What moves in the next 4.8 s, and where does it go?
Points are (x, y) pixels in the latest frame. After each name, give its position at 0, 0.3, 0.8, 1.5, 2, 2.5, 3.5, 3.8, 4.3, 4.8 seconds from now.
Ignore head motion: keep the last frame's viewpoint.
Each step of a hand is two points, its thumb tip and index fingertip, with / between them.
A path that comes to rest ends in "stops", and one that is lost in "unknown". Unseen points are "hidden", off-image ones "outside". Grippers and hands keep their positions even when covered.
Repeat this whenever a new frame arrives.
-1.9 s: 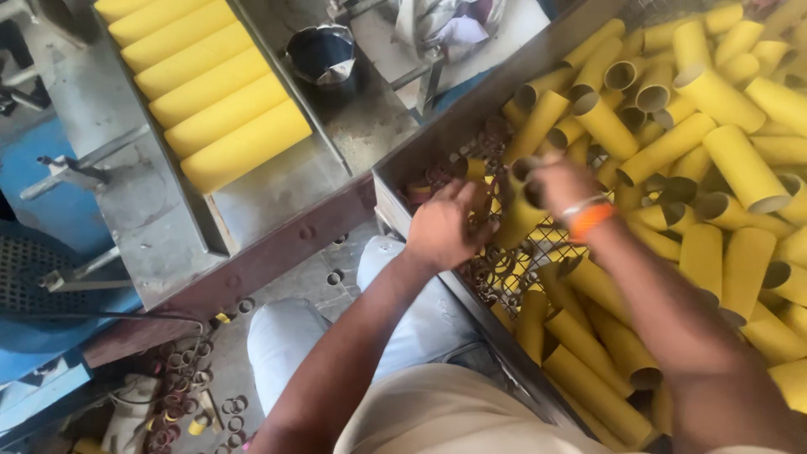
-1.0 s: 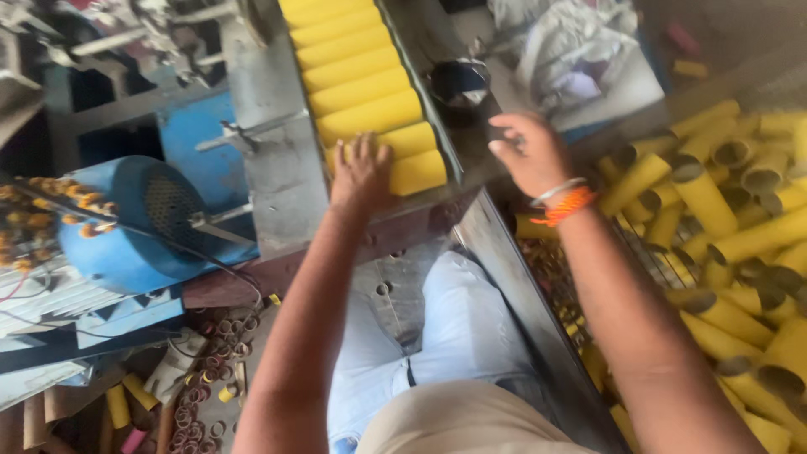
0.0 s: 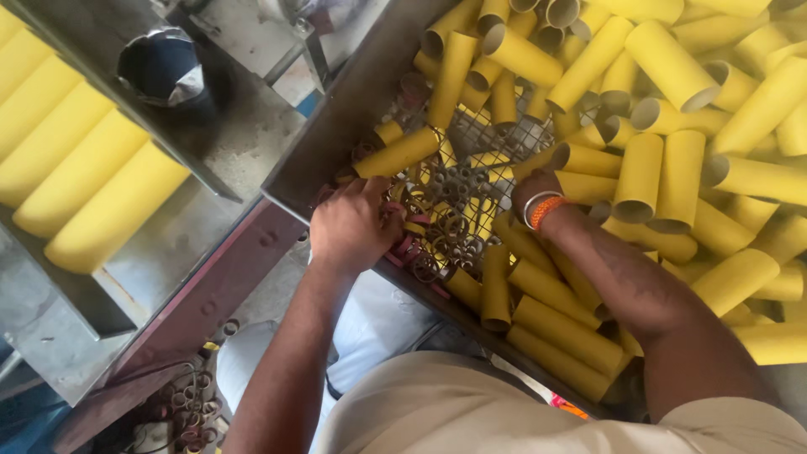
yellow cardboard tube: (535, 164) (542, 163) (420, 159) (168, 174) (168, 194) (27, 122) stops
yellow cardboard tube: hidden hidden (431, 206) (182, 218) (185, 228) (52, 160) stops
yellow cardboard tube: (397, 153) (397, 153) (397, 153) (397, 153) (397, 153) (424, 157) (432, 95) (293, 126) (143, 195) (138, 212)
yellow cardboard tube: hidden hidden hidden hidden hidden hidden (453, 144) (336, 188) (185, 226) (175, 249)
left hand: (397, 212)/(383, 184) (403, 210)/(385, 190) (385, 227)/(355, 175) (211, 238)/(136, 196) (212, 253)/(151, 203) (401, 205)/(378, 164) (389, 207)/(364, 190) (340, 250)/(269, 211) (207, 243)/(148, 204) (225, 240)/(187, 201)
right hand: (521, 210)/(529, 202) (558, 174)/(561, 155) (487, 142)/(453, 86) (177, 166)/(142, 135) (351, 126)/(344, 106) (440, 156)/(456, 124) (495, 88)/(492, 68) (383, 98)/(376, 43) (160, 158)/(141, 139) (420, 145)/(421, 134)

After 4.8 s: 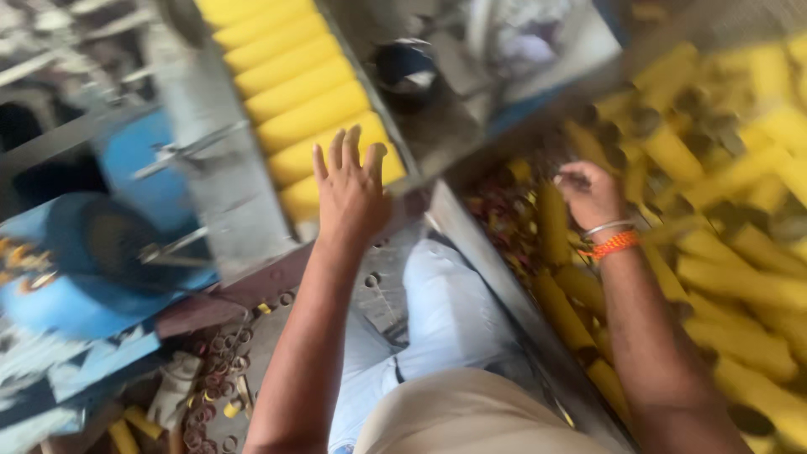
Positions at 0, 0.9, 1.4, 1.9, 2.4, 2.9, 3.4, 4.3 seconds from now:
yellow cardboard tube: (325, 149) (300, 103) stops
yellow cardboard tube: (340, 187) (315, 131) stops
yellow cardboard tube: hidden (567, 312) (558, 259) (540, 153) (348, 140) (333, 150) (267, 79) (267, 79)
yellow cardboard tube: hidden (534, 316) (571, 340) (574, 210) (375, 166) (351, 178) (280, 104) (280, 104)
yellow cardboard tube: hidden (542, 222) (542, 222) hidden hidden hidden (543, 228) (658, 255)
left hand: (387, 194)/(382, 151) (517, 245)/(511, 221) (527, 242)/(522, 214) (516, 242)/(487, 147) (401, 191)/(360, 128) (349, 193)/(337, 151) (524, 239)/(518, 201) (526, 233)/(514, 202)
right hand: (554, 181)/(557, 174) (535, 279)/(530, 266) (531, 298)/(536, 298) (619, 172)/(612, 127) (396, 120)/(397, 106) (502, 149)/(507, 138) (514, 261)/(540, 235) (650, 274)/(643, 269)

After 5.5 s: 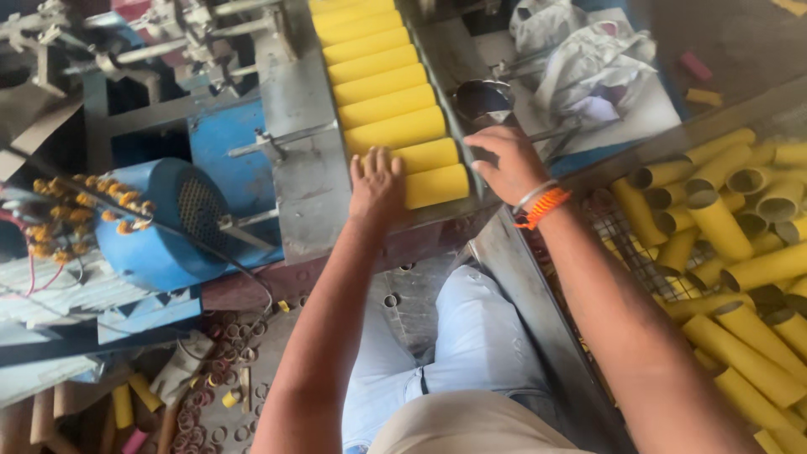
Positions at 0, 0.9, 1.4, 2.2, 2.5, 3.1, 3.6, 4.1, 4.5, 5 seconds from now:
yellow cardboard tube: (406, 160) (395, 122) stops
yellow cardboard tube: (416, 189) (401, 154) stops
yellow cardboard tube: hidden hidden hidden (484, 171) (444, 162) (410, 168) (393, 135) stops
yellow cardboard tube: hidden hidden hidden (508, 211) (464, 192) (424, 195) (403, 162) stops
left hand: (407, 208)/(394, 160) (560, 287)/(562, 256) (571, 285)/(564, 249) (436, 199)/(414, 145) (435, 206)/(396, 133) (434, 224)/(427, 150) (558, 293)/(580, 256) (558, 293)/(565, 262) (567, 290)/(567, 263) (612, 297)/(628, 239)
right hand: (481, 164)/(473, 137) (552, 310)/(568, 272) (625, 341)/(636, 330) (546, 180)/(557, 141) (490, 159)/(497, 126) (586, 213)/(598, 195) (580, 359)/(579, 346) (576, 350)/(582, 329) (578, 357)/(578, 345) (671, 268)/(682, 255)

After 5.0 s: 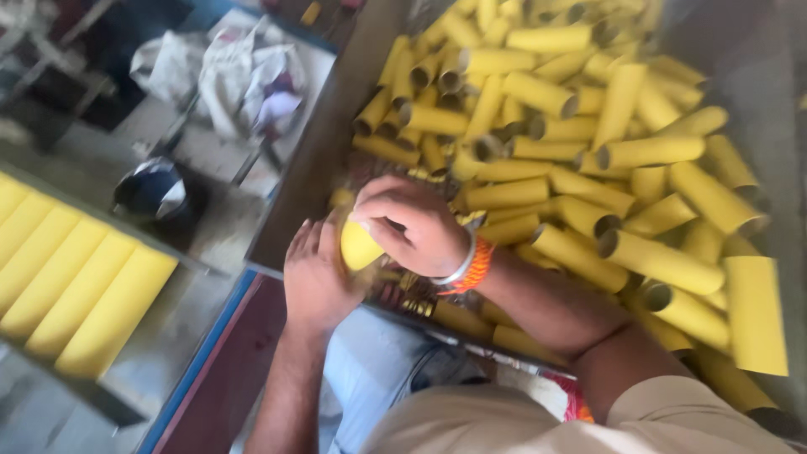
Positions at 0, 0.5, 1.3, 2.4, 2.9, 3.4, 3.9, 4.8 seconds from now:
yellow cardboard tube: (361, 242) (158, 316) outside stops
yellow cardboard tube: hidden hidden hidden (66, 284) (22, 320) stops
yellow cardboard tube: hidden hidden hidden (114, 317) (56, 348) stops
yellow cardboard tube: hidden (309, 234) (309, 234) (309, 234) (309, 234) (345, 211) (438, 215) (61, 289)
left hand: (375, 260)/(341, 209) (177, 319)/(124, 285) (252, 390)/(250, 385) outside/(282, 452) (285, 367)/(274, 364) (334, 285)/(311, 269) (345, 287)/(320, 278) (209, 343)/(77, 319)
right hand: (370, 220)/(362, 208) (451, 274)/(444, 259) (430, 251)/(426, 244) (103, 230)/(77, 213) (285, 185)/(284, 174) (356, 248)/(363, 223) (468, 228)/(470, 219) (177, 228)/(155, 168)

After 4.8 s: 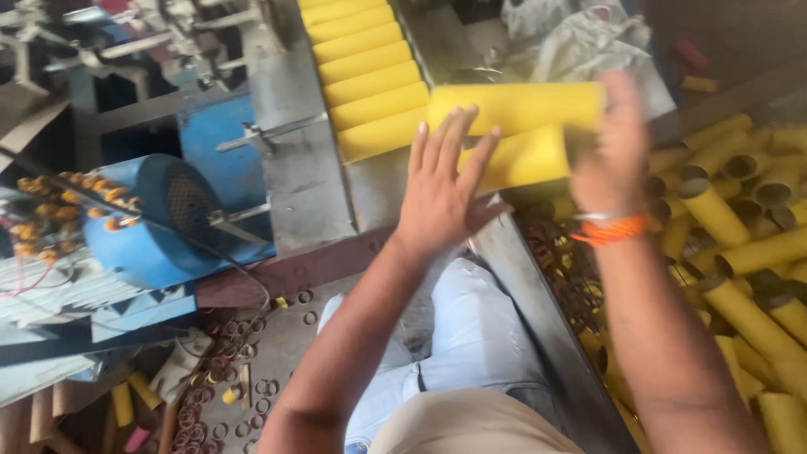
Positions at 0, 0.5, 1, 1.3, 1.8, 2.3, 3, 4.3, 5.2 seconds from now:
yellow cardboard tube: (514, 107) (399, 137) (401, 149) (388, 116) stops
yellow cardboard tube: (507, 161) (411, 172) (412, 179) (375, 100) stops
yellow cardboard tube: hidden hidden hidden (649, 256) (649, 256) (612, 239) (406, 145) (379, 112) (379, 112)
yellow cardboard tube: hidden hidden hidden (637, 302) (607, 286) (616, 270) (420, 181) (389, 139) (389, 139)
yellow cardboard tube: hidden hidden hidden hidden hidden hidden hidden (607, 269) (652, 205)
yellow cardboard tube: hidden hidden hidden hidden hidden hidden hidden (671, 318) (652, 269)
left hand: (502, 213)/(490, 131) (415, 206)/(418, 119) (400, 212)/(403, 141) (458, 215)/(472, 153) (584, 274)/(600, 244) (597, 269)/(607, 229) (439, 200)/(429, 150) (581, 276)/(579, 258) (614, 253)/(611, 165)
right hand: (566, 127)/(606, 80) (500, 136)/(490, 109) (606, 210)/(607, 196) (652, 280)/(656, 268) (631, 289)/(660, 279) (629, 253)/(629, 235) (462, 133)/(459, 108) (563, 302)/(561, 265) (719, 263)/(727, 218)

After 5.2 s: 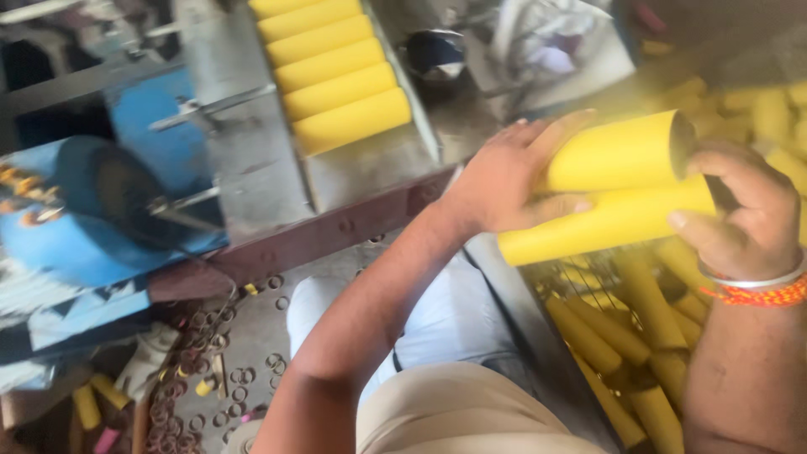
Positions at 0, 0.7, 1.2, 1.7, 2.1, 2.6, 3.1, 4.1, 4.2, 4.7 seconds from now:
yellow cardboard tube: (608, 154) (372, 142) (351, 90) stops
yellow cardboard tube: (608, 219) (472, 154) (370, 166) (353, 115) stops
yellow cardboard tube: hidden hidden hidden hidden hidden (579, 266) (472, 131) (362, 120) stops
yellow cardboard tube: hidden hidden hidden hidden hidden (600, 287) (491, 178) (374, 153) stops
left hand: (573, 206)/(570, 118) (401, 149)/(387, 103) (383, 174)/(395, 130) (554, 230)/(568, 195) (552, 245)/(553, 221) (570, 259)/(578, 199) (479, 211)/(461, 149) (431, 196)/(429, 152) (484, 218)/(489, 177) (534, 264)/(537, 240)
right hand: (671, 210)/(679, 166) (530, 135)/(533, 104) (537, 171)/(538, 156) (550, 287)/(550, 271) (528, 298)/(530, 295) (628, 249)/(613, 229) (550, 140)/(551, 123) (585, 234)/(584, 226) (586, 268)/(584, 263) (546, 289)/(552, 282)

